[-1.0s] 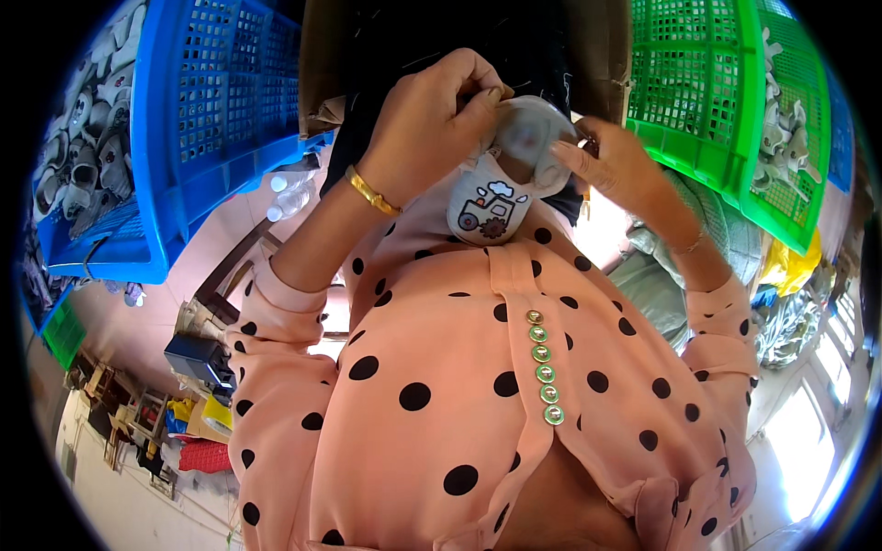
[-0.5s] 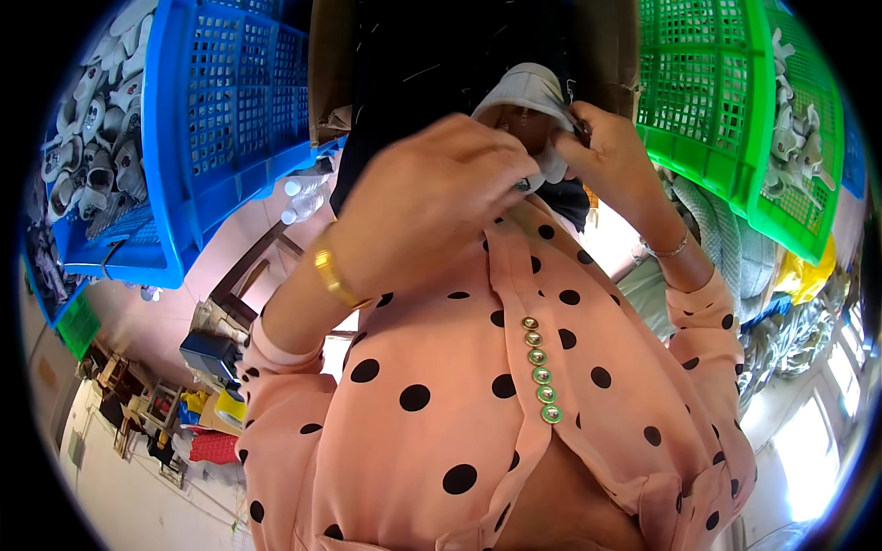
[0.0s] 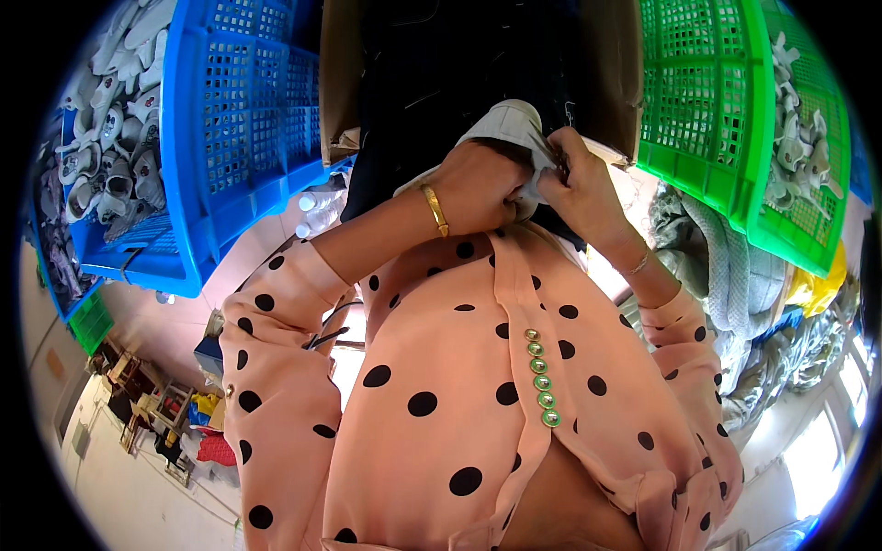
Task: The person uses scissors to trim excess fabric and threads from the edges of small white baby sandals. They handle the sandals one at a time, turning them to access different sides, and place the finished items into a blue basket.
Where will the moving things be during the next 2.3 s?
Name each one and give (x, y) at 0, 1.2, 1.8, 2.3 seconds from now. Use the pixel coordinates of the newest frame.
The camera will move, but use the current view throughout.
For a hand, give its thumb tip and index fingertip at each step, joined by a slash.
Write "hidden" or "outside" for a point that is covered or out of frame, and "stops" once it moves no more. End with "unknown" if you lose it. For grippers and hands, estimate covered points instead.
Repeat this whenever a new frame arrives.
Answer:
white baby sandal: (503, 145) (592, 111) hidden hidden
small metal scissors: (560, 163) (690, 101) (649, 104) (645, 63)
left hand: (504, 201)/(509, 190) (407, 215)/(395, 227) (222, 177)/(228, 167) (205, 139)/(203, 140)
right hand: (547, 171)/(550, 148) (680, 113)/(671, 88) (673, 80)/(633, 76) (624, 67)/(598, 81)

